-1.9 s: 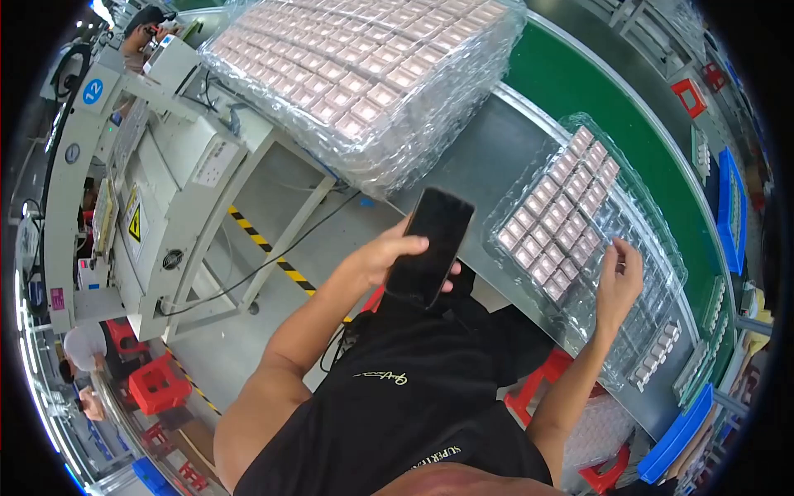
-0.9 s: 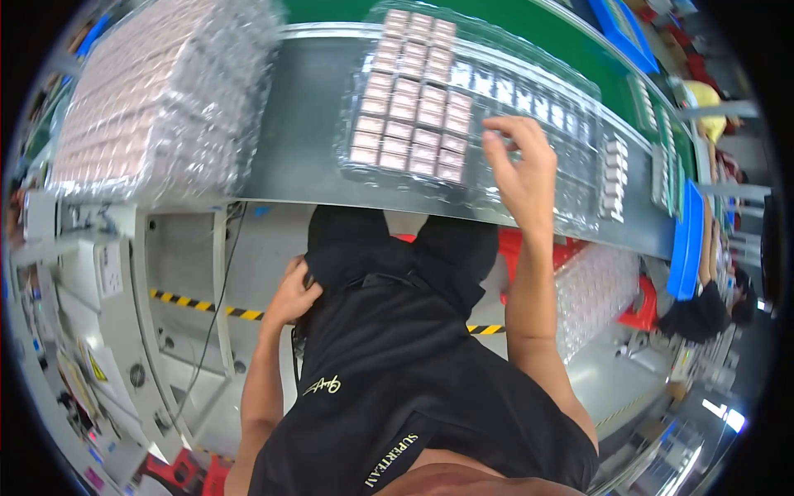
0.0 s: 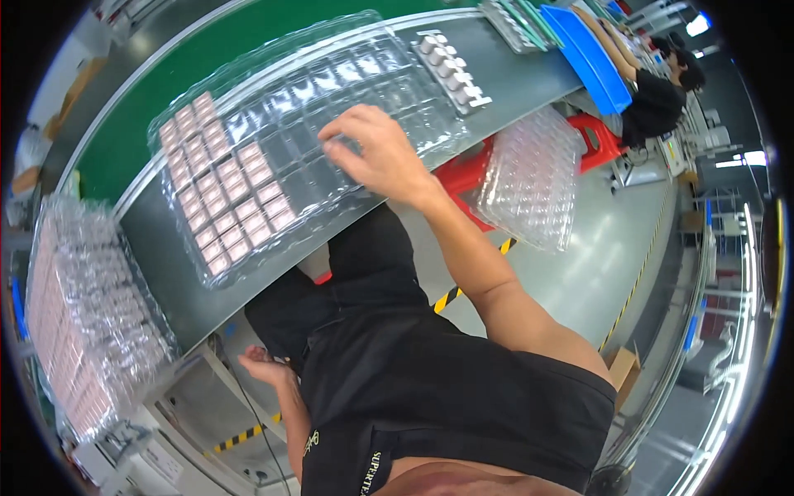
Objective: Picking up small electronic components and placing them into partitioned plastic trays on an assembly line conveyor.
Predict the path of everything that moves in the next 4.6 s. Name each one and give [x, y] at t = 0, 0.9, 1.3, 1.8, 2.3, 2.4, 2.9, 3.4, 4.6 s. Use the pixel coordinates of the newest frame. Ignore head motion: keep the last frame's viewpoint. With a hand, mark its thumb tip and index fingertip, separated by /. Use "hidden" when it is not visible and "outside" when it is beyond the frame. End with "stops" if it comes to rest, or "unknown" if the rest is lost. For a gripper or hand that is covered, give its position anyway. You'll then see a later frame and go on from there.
small pink component: [471, 94] [465, 93] [462, 89] [455, 80] [355, 72] [278, 99] [237, 138] stops
left hand: [237, 352]/[253, 344] [242, 336]/[243, 329] [210, 330]/[209, 318] [174, 294]/[173, 279] [178, 280]/[180, 269] [178, 280]/[181, 270] [177, 280]/[179, 269] [178, 281]/[180, 269] [172, 286]/[174, 272]
right hand: [331, 148]/[329, 136] [461, 99]/[466, 91] [453, 90]/[457, 80] [463, 85]/[458, 69] [368, 72]/[372, 61] [292, 95]/[297, 81] [238, 133]/[241, 121] [237, 121]/[226, 111] [452, 73]/[451, 60]

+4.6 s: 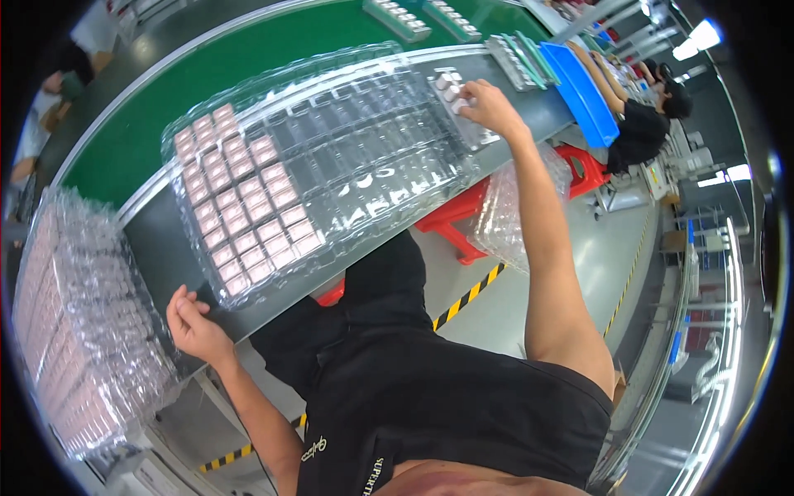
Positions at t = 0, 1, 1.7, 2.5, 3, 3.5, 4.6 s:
small pink component: [460, 103] [267, 127] [263, 143] stops
small pink component: hidden hidden [447, 82] [415, 71] [219, 112] [255, 135] [255, 135]
left hand: [180, 298]/[182, 284] [190, 288]/[194, 277] [186, 294]/[189, 282] [194, 286]/[199, 276] [198, 288]/[203, 279] [201, 241]/[188, 227] [198, 268]/[180, 251]
right hand: [465, 109]/[466, 97] [277, 120]/[270, 105] [454, 92]/[451, 85] [428, 70]/[425, 65] [250, 109]/[245, 102] [255, 114]/[259, 107] [309, 88]/[303, 86]

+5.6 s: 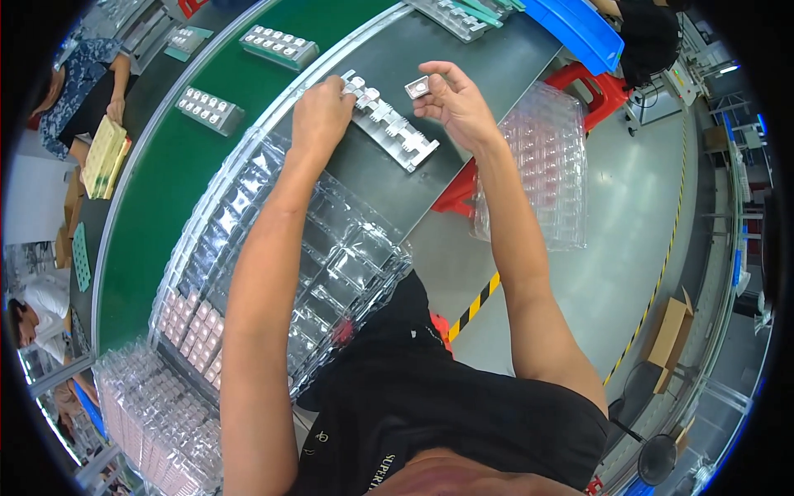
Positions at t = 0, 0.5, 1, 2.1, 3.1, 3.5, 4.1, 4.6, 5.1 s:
small pink component: [418, 88] [311, 185] [173, 295] hidden hidden hidden [186, 306] stops
small pink component: [349, 91] [223, 225] hidden hidden hidden hidden [194, 320] stops
small pink component: hidden hidden hidden [334, 112] [425, 120] [362, 143] [270, 375] [288, 387] [291, 387]
small pink component: hidden hidden hidden hidden hidden [230, 200] [252, 396] [256, 381] [285, 379]
left hand: [348, 96]/[338, 93] [217, 231]/[210, 224] [187, 293]/[187, 292] [218, 246]/[221, 237] [360, 102]/[352, 98] [217, 193]/[230, 188] [247, 395]/[246, 387] [252, 379]/[250, 376] [280, 373]/[278, 371]
right hand: [429, 76]/[415, 73] [320, 168]/[305, 158] [179, 283]/[178, 274] [330, 114]/[333, 107] [427, 105]/[417, 100] [351, 154]/[353, 127] [281, 374]/[265, 369] [298, 385]/[289, 380] [302, 366]/[294, 364]

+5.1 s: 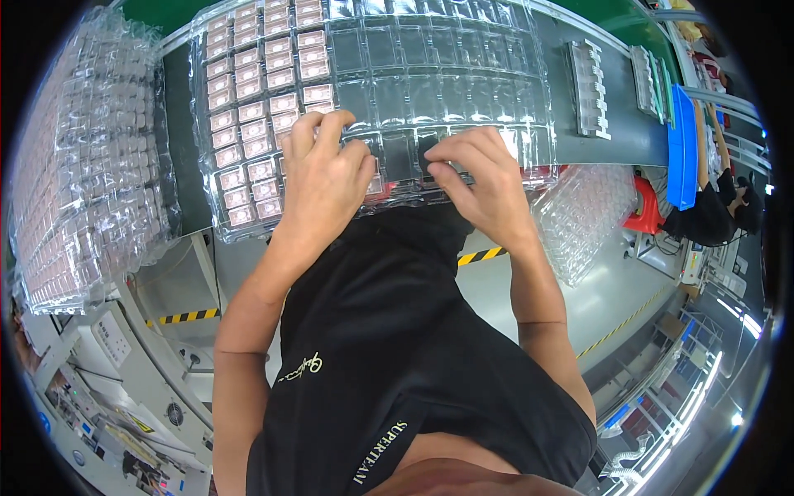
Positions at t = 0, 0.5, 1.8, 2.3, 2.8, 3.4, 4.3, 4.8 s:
silver metal component fixture: [589, 88] [586, 82] [642, 85] [651, 81] stops
silver metal component fixture: outside outside outside outside outside outside [588, 74] [595, 85]
green plastic strips: hidden hidden hidden outside outside outside [573, 72] [570, 77]
left hand: [361, 157]/[360, 152] [295, 150]/[302, 131] [154, 167]/[160, 158] [184, 147]/[189, 134] [192, 140]/[193, 125] [192, 142]/[192, 128] [186, 145]/[187, 134] [179, 141]/[182, 128]
right hand: [434, 169]/[436, 157] [571, 111]/[594, 103] [649, 91]/[658, 100] [578, 69]/[578, 60] outside outside [582, 88]/[607, 84] [597, 98]/[588, 92]

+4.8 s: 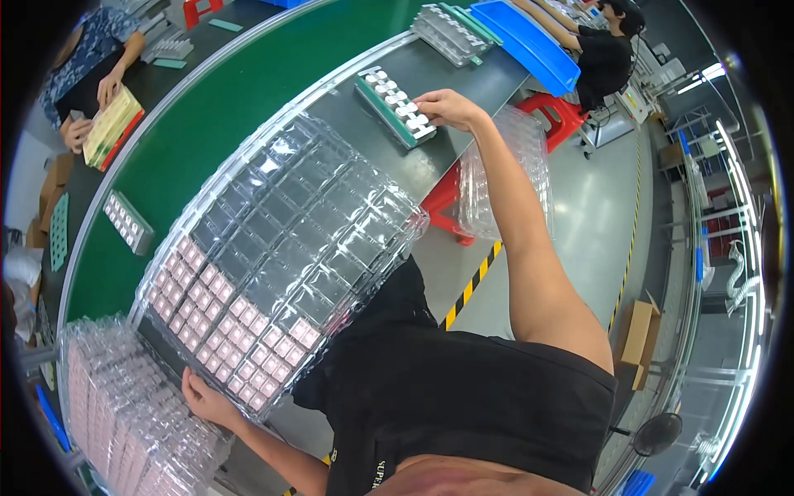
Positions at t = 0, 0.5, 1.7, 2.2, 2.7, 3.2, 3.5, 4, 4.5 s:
silver metal component fixture: [396, 107] [396, 107] [396, 107] [396, 107] [396, 107] [396, 107] [390, 104] [384, 124] [381, 128]
green plastic strips: [386, 113] [410, 94] [413, 50] [468, 51] [456, 18] [468, 22] stops
left hand: [189, 378]/[185, 368] [190, 375]/[188, 366] [188, 377]/[186, 368] [179, 382]/[176, 373] [188, 399]/[187, 396] [185, 395]/[182, 390] [189, 381]/[186, 373] [191, 375]/[186, 366] [189, 375]/[182, 367]
right hand: [416, 105]/[409, 105] [421, 90]/[422, 91] [421, 85]/[429, 65] [475, 70]/[483, 57] [461, 33]/[463, 29] [439, 39]/[441, 35] [395, 121]/[402, 88] [396, 137]/[397, 108] [390, 141]/[394, 108]

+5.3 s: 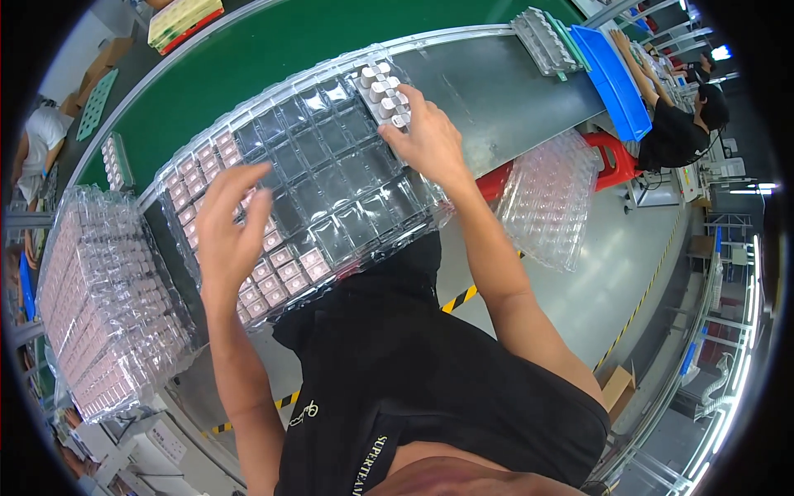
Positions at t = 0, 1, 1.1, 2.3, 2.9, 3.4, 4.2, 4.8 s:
small pink component: [368, 73] [276, 95] [262, 101] [263, 135] [259, 140] [260, 141] [260, 141] hidden
small pink component: [383, 68] [396, 67] [393, 68] [260, 98] [256, 106] [245, 131] [251, 131] hidden
left hand: [259, 191]/[263, 169] [289, 97]/[290, 83] [269, 102]/[269, 91] [253, 132]/[254, 130] [236, 131]/[247, 126] [205, 133]/[210, 123] [195, 150]/[204, 139] [245, 124]/[253, 114]
right hand: [393, 126]/[411, 89] [395, 62]/[394, 64] [387, 64]/[390, 65] [257, 90]/[259, 88] [250, 96]/[251, 90] [249, 130]/[235, 117] [254, 120]/[236, 111] [355, 52]/[359, 45]

